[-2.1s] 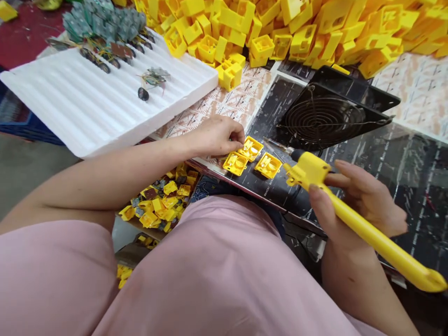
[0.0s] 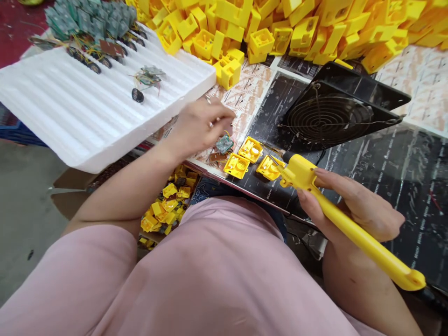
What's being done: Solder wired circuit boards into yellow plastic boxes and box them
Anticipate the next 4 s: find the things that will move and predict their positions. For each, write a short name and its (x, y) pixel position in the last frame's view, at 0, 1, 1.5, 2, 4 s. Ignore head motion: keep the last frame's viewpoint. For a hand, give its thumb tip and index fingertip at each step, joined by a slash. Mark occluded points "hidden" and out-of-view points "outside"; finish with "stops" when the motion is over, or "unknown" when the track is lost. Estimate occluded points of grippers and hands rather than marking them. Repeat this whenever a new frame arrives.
yellow soldering gun: (323, 202) (331, 195) (307, 196) (341, 203) (325, 202)
left hand: (227, 121)/(231, 123) (243, 139)/(243, 143) (244, 136)/(241, 143) (249, 138)/(241, 146) (243, 130)/(244, 125)
right hand: (297, 186)/(313, 169) (302, 185)/(334, 163) (283, 183)/(298, 188) (307, 192)/(321, 177) (288, 198)/(307, 167)

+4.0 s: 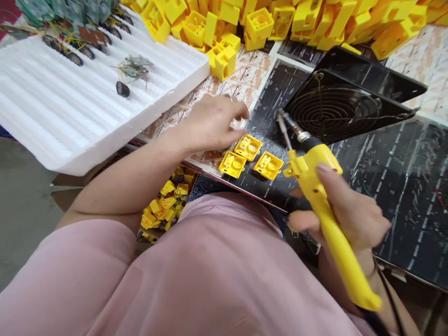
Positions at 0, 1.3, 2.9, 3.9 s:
yellow soldering gun: (323, 205) hidden (337, 229) (335, 233)
yellow plastic box: (249, 147) (244, 138) hidden hidden
yellow plastic box: (268, 166) (250, 166) stops
left hand: (239, 126)/(241, 120) (234, 153)/(232, 151) (244, 153)/(239, 158) (248, 155)/(236, 158)

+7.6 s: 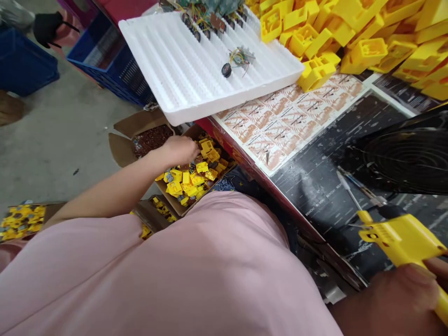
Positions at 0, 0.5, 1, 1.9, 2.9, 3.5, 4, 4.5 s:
yellow soldering gun: hidden (396, 256) (392, 259) (343, 188) (335, 194) (313, 165) (358, 182) (353, 189)
white foam tray: (206, 63) (206, 63) (206, 63) (206, 63) (206, 63) (206, 63) (206, 63) (191, 25)
bunch of wired circuit boards: (214, 11) (214, 11) (214, 11) (214, 11) (214, 11) (214, 11) (214, 11) outside
wired circuit board: (242, 58) (242, 58) (242, 58) (242, 58) hidden (260, 74) (302, 144) (302, 144)
yellow plastic box: hidden hidden (299, 150) (271, 146) (303, 171) stops
yellow plastic box: hidden hidden hidden (297, 184) (299, 184) (303, 184) (307, 183) (295, 180)
yellow plastic box: hidden hidden (326, 131) (298, 143) (298, 143) (298, 143) hidden hidden
yellow plastic box: hidden hidden (309, 105) (304, 118) stops
left hand: (207, 151)/(191, 160) (338, 62)/(329, 45) (326, 139)/(321, 123) (265, 151)/(280, 141) unknown

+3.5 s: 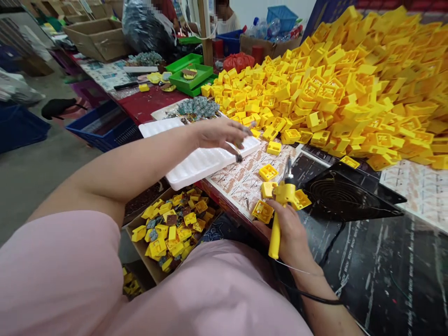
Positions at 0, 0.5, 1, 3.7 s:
yellow soldering gun: (281, 207) (311, 217) (311, 223) hidden
white foam tray: (196, 154) (196, 154) (194, 132) hidden
wired circuit board: (234, 151) (272, 191) stops
left hand: (243, 140)/(249, 140) (254, 197)/(254, 192) (182, 136)/(198, 143) unknown
right hand: (262, 217)/(266, 203) (281, 217)/(292, 206) (282, 221)/(291, 212) unknown

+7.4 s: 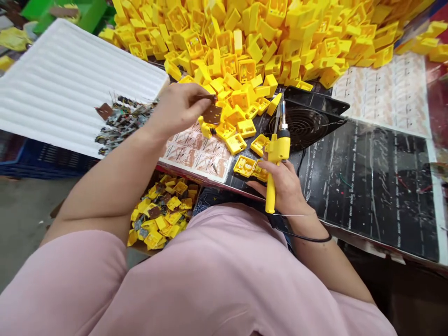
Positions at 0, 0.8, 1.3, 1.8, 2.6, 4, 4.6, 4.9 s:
yellow soldering gun: (275, 162) (267, 160) (266, 163) (251, 160) (239, 153) (300, 195) (285, 195) (289, 196)
wired circuit board: (211, 114) (184, 140) stops
yellow plastic box: (244, 166) (236, 152) (217, 164) (224, 165) (224, 165) (233, 172) stops
yellow plastic box: (260, 173) (250, 169) (247, 170) (239, 171) hidden (246, 166) stops
left hand: (210, 101)/(213, 102) (232, 161)/(240, 134) (220, 170)/(220, 152) (171, 129)/(174, 133) (192, 136)/(194, 135) (222, 163)/(223, 168) stops
right hand: (251, 179)/(255, 164) (249, 178)/(249, 163) (248, 179)/(248, 165) (232, 179)/(235, 163) (227, 170)/(222, 156) (284, 199)/(283, 181) (267, 191)/(273, 194) (269, 195)/(273, 198)

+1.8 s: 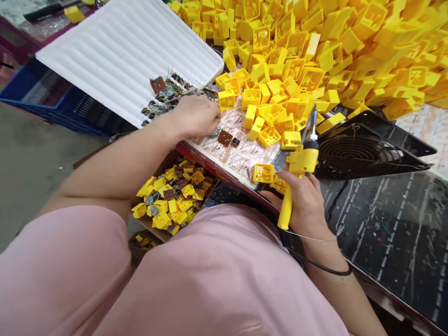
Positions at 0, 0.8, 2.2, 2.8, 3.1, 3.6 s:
yellow soldering gun: (296, 175) (283, 164) (351, 232) (334, 226) (335, 228) (351, 230)
wired circuit board: (224, 138) (224, 138) (224, 138) (224, 138) (224, 138) (241, 172)
yellow plastic box: (263, 174) (263, 174) (269, 181) stops
yellow plastic box: (279, 183) hidden (296, 182) stops
left hand: (215, 120)/(214, 124) (239, 133)/(238, 132) (258, 168)/(255, 173) (261, 168)/(256, 173) (260, 168)/(255, 173) (256, 143)/(241, 148)
right hand: (266, 188)/(276, 174) (261, 177)/(264, 163) (330, 230)/(328, 209) (311, 215)/(316, 220) (311, 220)/(311, 223) (325, 214)/(346, 200)

